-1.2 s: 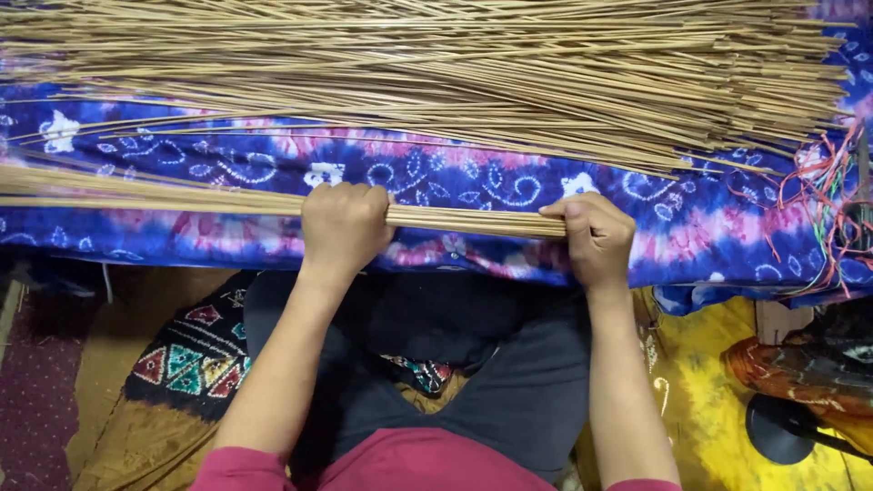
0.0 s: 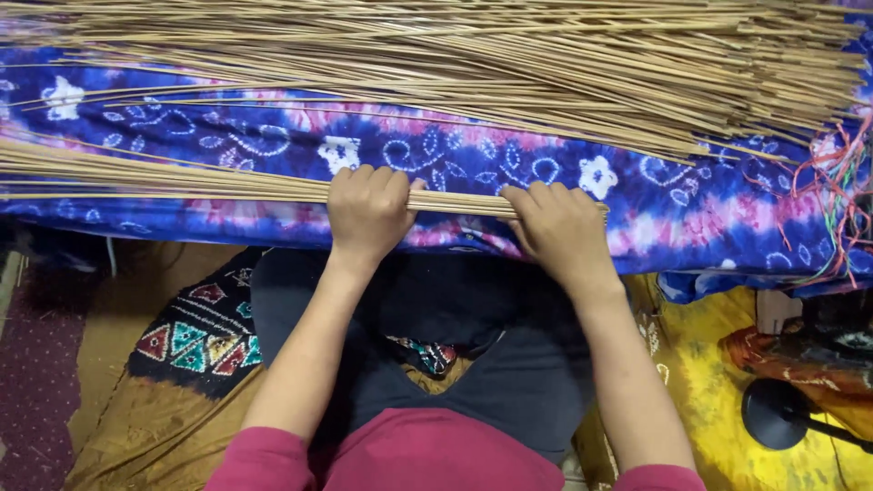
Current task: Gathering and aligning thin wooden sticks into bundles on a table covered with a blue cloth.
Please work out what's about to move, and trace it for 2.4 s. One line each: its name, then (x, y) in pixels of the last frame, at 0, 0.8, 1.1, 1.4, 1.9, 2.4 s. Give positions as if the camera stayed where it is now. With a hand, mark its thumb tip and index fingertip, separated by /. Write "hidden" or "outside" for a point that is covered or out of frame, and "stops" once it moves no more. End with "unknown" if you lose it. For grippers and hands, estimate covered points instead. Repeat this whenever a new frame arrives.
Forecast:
single thin wooden stick: hidden hidden (438, 131) (456, 146) (447, 185) (407, 263)
left hand: (416, 169)/(396, 197) (427, 196)/(401, 171) (409, 148)/(407, 134) (405, 138)/(400, 138) (386, 180)/(385, 191) (435, 260)/(427, 268)
right hand: (507, 214)/(511, 191) (534, 214)/(543, 180) (554, 178)/(553, 157) (537, 180)/(534, 158) (538, 187)/(538, 195) (479, 265)/(482, 260)

